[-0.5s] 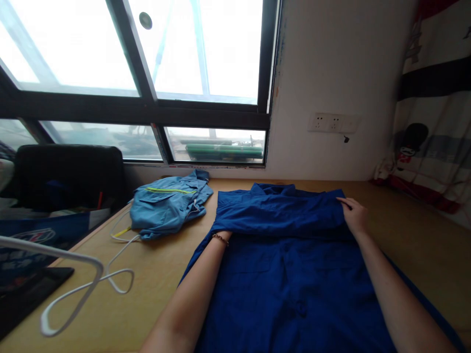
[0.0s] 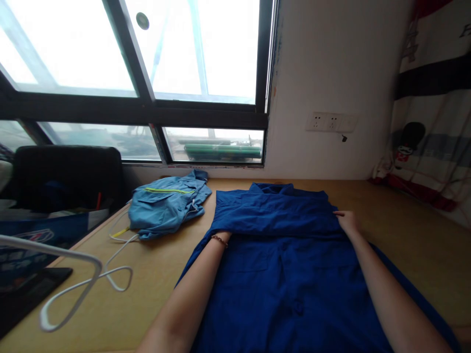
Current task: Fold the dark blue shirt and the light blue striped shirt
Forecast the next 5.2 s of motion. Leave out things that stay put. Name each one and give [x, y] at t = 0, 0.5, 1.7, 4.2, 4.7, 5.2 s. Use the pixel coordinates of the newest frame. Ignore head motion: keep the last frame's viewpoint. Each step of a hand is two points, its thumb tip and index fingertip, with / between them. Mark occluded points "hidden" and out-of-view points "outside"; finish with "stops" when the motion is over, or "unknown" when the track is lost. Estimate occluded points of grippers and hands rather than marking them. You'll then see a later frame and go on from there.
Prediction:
dark blue shirt: [287, 265] [287, 267] [281, 250] [287, 278] [289, 281] [287, 273]
right hand: [339, 216]/[335, 213] [301, 219]/[300, 210] [319, 191]/[321, 190] [425, 327]/[412, 309] [321, 279]/[328, 287] [329, 271]/[324, 265]

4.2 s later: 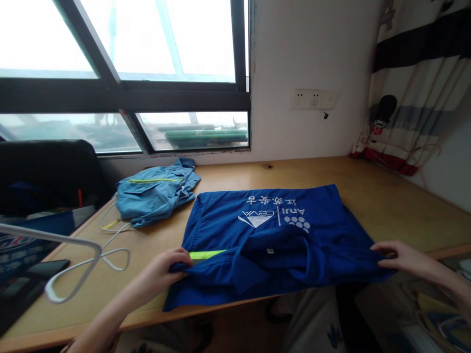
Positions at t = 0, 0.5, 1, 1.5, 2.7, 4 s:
dark blue shirt: [272, 240] [274, 246] [273, 238] [270, 233] [281, 233] [343, 215]
left hand: [191, 268]/[196, 265] [264, 231]/[260, 235] [252, 231]/[251, 230] [270, 279]/[265, 272] [239, 258]/[244, 224] [252, 222]/[259, 214]
right hand: [375, 259]/[368, 250] [298, 236]/[304, 241] [306, 231]/[303, 227] [290, 255]/[279, 247] [318, 267]/[308, 242] [310, 214]/[309, 200]

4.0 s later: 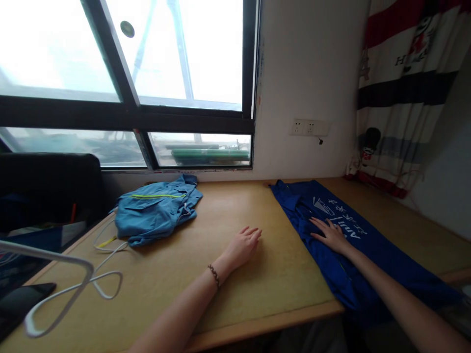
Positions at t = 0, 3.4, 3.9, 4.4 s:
dark blue shirt: [346, 235] [342, 213] stops
light blue striped shirt: [157, 209] [182, 217] [223, 218] [227, 224]
left hand: [258, 242]/[264, 234] [215, 212]/[218, 209] [255, 241]/[262, 231] [202, 215]/[194, 215]

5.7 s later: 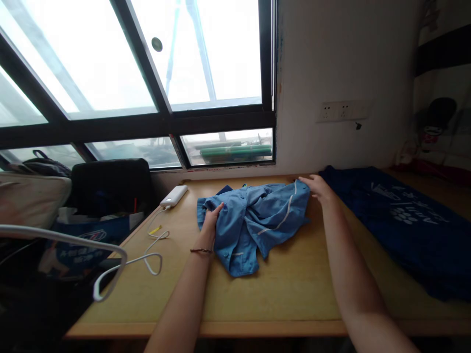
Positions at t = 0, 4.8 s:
light blue striped shirt: [254, 218] [270, 272]
right hand: [299, 175]/[304, 175] [346, 183]/[356, 180]

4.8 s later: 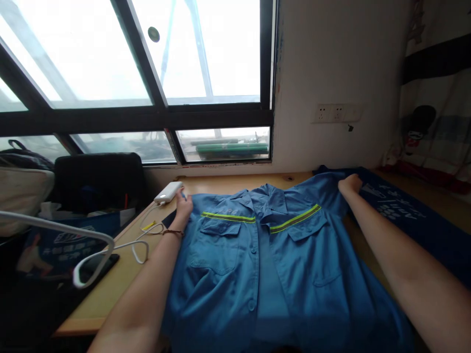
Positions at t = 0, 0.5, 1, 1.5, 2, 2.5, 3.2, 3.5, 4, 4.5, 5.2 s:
light blue striped shirt: [266, 265] [264, 261] [267, 254] stops
left hand: [191, 197]/[183, 190] [250, 216]/[244, 207] [259, 213]/[258, 213] [260, 212]/[259, 210] [259, 220]/[262, 215] [258, 221]/[256, 221] [267, 224]/[263, 222] [266, 222]/[262, 222] [267, 224]/[263, 223] [267, 220]/[261, 219] [265, 220]/[258, 218]
right hand: [338, 181]/[347, 179] [272, 223]/[275, 212] [272, 202]/[276, 195] [271, 213]/[273, 214] [268, 230]/[272, 230] [265, 237]/[275, 237] [267, 217]/[265, 221] [269, 217]/[267, 220] [268, 221]/[267, 222] [265, 224]/[266, 224] [264, 224]/[266, 220]

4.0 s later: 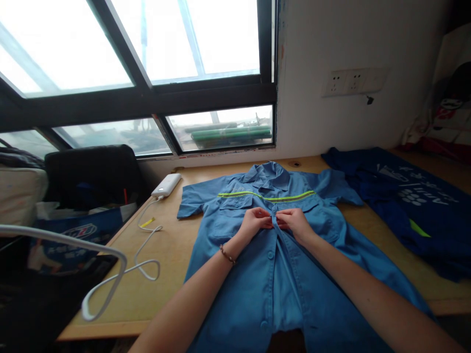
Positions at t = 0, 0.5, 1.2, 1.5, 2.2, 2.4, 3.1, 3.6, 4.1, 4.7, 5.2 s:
left hand: [275, 218]/[270, 217] [274, 214]/[267, 212] [272, 214]/[264, 211] [270, 213]/[263, 208] [269, 222]/[270, 207] [268, 224]/[274, 211] [268, 197]/[269, 195] [269, 196]/[267, 196] [267, 195]/[266, 195] [263, 193]/[259, 191] [263, 194]/[257, 189]
right hand: [275, 215]/[274, 216] [273, 218]/[273, 218] [271, 218]/[273, 214] [271, 218]/[273, 213] [273, 216]/[270, 215] [268, 200]/[271, 200] [272, 197]/[270, 194] [271, 194]/[268, 193] [267, 193]/[268, 194] [266, 198]/[265, 191] [266, 198]/[265, 190]

